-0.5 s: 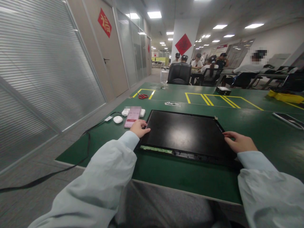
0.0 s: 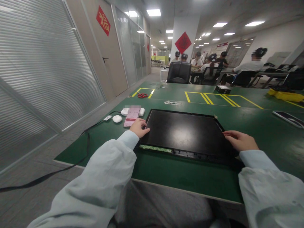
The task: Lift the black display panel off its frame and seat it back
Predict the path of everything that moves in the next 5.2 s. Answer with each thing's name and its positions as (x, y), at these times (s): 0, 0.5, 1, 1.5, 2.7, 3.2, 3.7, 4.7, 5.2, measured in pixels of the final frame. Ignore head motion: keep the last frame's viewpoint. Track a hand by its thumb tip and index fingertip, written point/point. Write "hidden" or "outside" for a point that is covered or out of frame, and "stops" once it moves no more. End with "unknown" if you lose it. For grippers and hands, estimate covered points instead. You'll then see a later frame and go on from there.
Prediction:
left hand: (149, 130)/(146, 128) (149, 130)/(147, 128) (149, 130)/(147, 127) (150, 130)/(150, 125) (147, 128)/(148, 120) (148, 123)/(145, 116) (149, 121)/(147, 113) (149, 123)/(152, 115) (154, 122)/(152, 117)

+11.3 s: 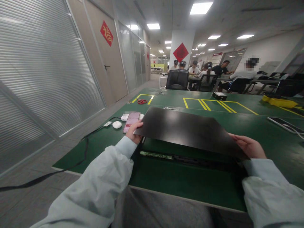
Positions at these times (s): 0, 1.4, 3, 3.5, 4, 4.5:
black display panel: (183, 128) (180, 129) (183, 132) (182, 133) (182, 133) (182, 136)
left hand: (143, 123)/(147, 119) (143, 124)/(146, 117) (149, 129)/(152, 121) (150, 129)/(151, 124) (150, 128)/(150, 124) (152, 133)/(149, 131)

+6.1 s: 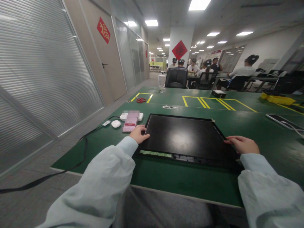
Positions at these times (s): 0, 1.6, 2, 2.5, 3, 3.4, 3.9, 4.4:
black display panel: (182, 136) (182, 136) (182, 136) (182, 134) (182, 134) (182, 132) stops
left hand: (149, 136)/(147, 133) (145, 135)/(148, 128) (144, 136)/(149, 128) (147, 132)/(147, 121) (147, 130)/(145, 123) (147, 127)/(144, 120) (150, 126)/(149, 122) (150, 128)/(152, 123)
right hand: (230, 140)/(226, 139) (230, 138)/(225, 137) (222, 141)/(219, 138) stops

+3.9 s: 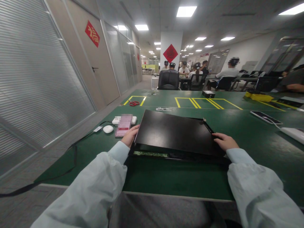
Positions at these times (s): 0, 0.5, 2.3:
black display panel: (176, 131) (176, 131) (180, 123)
right hand: (214, 139)/(211, 135) (213, 139)/(210, 136) (226, 130)/(217, 124)

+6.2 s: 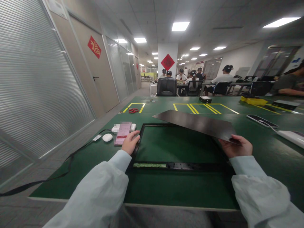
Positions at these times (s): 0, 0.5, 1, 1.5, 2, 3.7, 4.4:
black display panel: (197, 123) (180, 131) (171, 131) (171, 133) (173, 137) stops
left hand: (139, 136)/(140, 132) (137, 134)/(138, 126) (131, 134)/(133, 127) (134, 134)/(136, 128) (137, 141)/(136, 135) (141, 142)/(137, 137) (143, 134)/(137, 137)
right hand: (230, 135)/(230, 127) (223, 139)/(214, 129) (215, 139)/(211, 130) (216, 137)/(215, 131) (217, 136)/(218, 131) (216, 138)/(217, 136) (217, 137)/(216, 136)

